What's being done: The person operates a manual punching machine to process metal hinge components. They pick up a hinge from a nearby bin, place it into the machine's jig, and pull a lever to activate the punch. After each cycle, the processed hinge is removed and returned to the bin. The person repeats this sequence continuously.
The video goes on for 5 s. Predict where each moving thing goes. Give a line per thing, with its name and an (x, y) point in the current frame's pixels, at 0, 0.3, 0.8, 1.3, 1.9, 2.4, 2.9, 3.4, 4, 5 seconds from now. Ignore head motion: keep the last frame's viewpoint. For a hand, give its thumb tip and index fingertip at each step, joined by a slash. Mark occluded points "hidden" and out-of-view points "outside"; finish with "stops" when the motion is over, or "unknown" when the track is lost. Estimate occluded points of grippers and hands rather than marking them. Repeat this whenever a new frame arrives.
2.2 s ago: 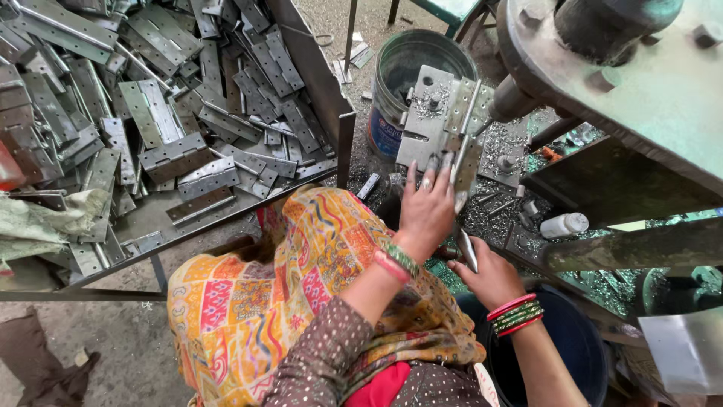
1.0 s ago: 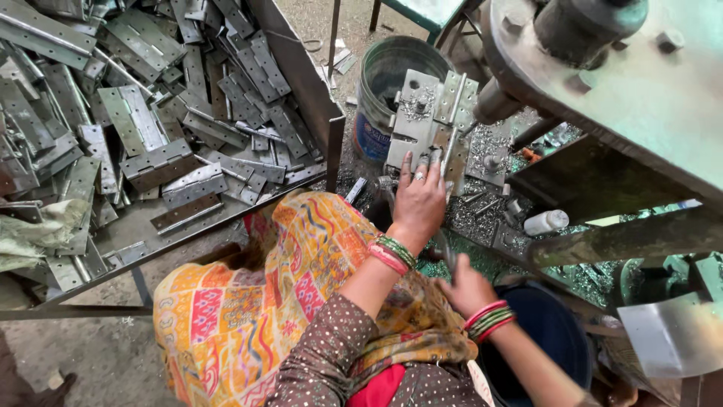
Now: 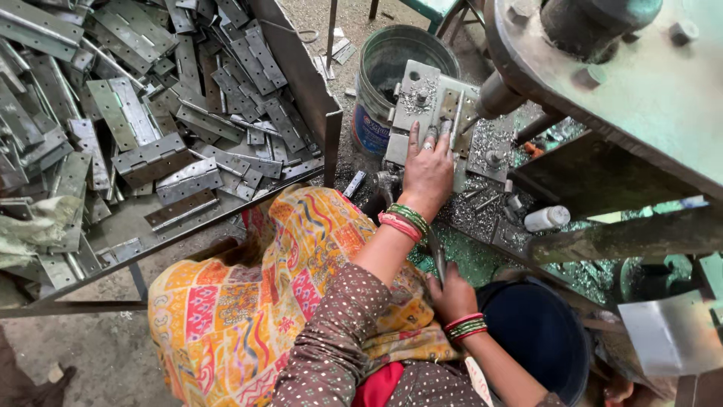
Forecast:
metal machine lever: (438, 258) (454, 230) (443, 250) (456, 253) (456, 247) (453, 242) (446, 243) (437, 254) (438, 254) (448, 245)
steel hinge: (454, 120) (461, 100) (458, 107) (447, 184) (434, 143) (450, 153) (447, 156) (449, 148) (448, 133) (457, 105)
left hand: (452, 157)/(449, 140) (451, 145)/(446, 133) (444, 138)/(445, 127) (441, 204)/(444, 188) (437, 157)/(436, 134) (448, 185)/(441, 160) (440, 178)/(435, 158) (438, 179)/(435, 160) (442, 172)/(436, 157) (448, 143)/(445, 130)
right hand: (430, 274)/(450, 267) (441, 259)/(467, 250) (435, 273)/(455, 265) (470, 240)/(479, 228) (470, 244)/(473, 235) (463, 251)/(470, 239) (433, 266)/(456, 251) (427, 274)/(446, 264) (427, 276)/(444, 263) (436, 265)/(459, 256)

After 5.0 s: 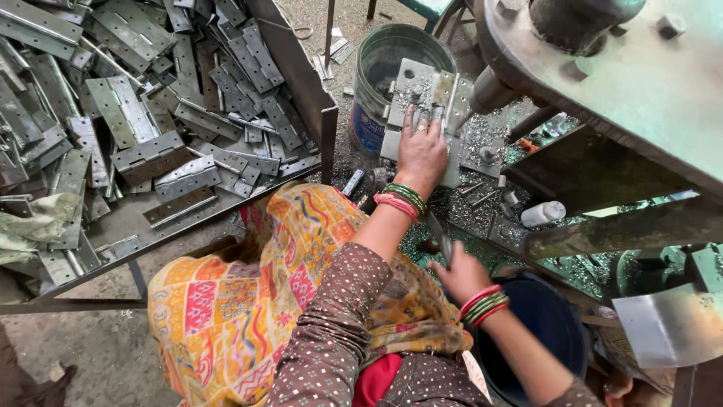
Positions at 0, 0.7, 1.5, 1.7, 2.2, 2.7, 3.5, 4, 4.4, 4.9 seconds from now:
steel hinge: (450, 104) (447, 103) (447, 103) (447, 103) (450, 95) (455, 90) hidden hidden hidden hidden
steel hinge: (180, 208) (140, 224) (237, 155) (372, 130) (440, 146) (443, 146) (445, 118) (452, 97) (447, 93) (446, 175)
left hand: (441, 141)/(438, 129) (212, 184)/(207, 179) (241, 175)/(247, 153) (380, 154)/(373, 133) (435, 168)/(433, 146) (440, 175)/(435, 155) (441, 156)/(437, 144) (444, 142)/(440, 130) (438, 132)/(434, 126) (434, 202)/(435, 186)
right hand: (431, 263)/(453, 254) (429, 259)/(454, 255) (430, 263)/(456, 257) (430, 263)/(458, 254) (435, 262)/(460, 252) (438, 262)/(463, 249) (436, 260)/(461, 250) (440, 259)/(464, 251) (419, 266)/(440, 259) (466, 234)/(495, 212)

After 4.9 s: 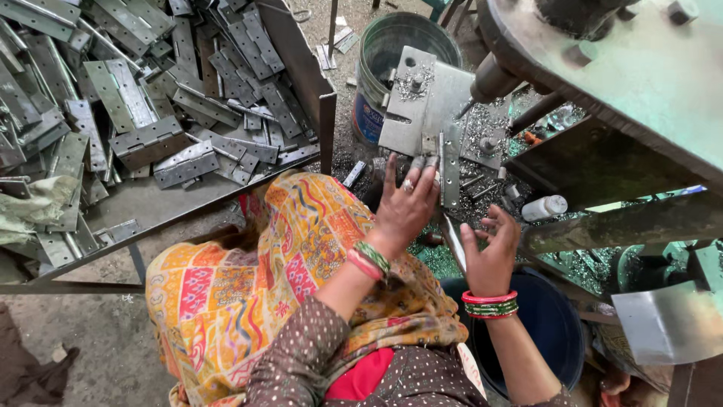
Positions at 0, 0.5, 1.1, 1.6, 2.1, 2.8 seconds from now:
metal machine lever: (453, 240) (450, 244) (449, 239) (431, 252) stops
steel hinge: (442, 167) (412, 140) (442, 145) (440, 148) (445, 125) (453, 108)
left hand: (432, 197)/(434, 181) (451, 156)/(449, 144) (434, 181)/(433, 154) (432, 173)/(429, 153) (435, 161)/(430, 141) (444, 152)/(440, 136)
right hand: (464, 230)/(493, 209) (463, 233)/(490, 212) (458, 237)/(476, 217) (421, 270)/(445, 251) (420, 271)/(437, 266) (425, 258)/(445, 256)

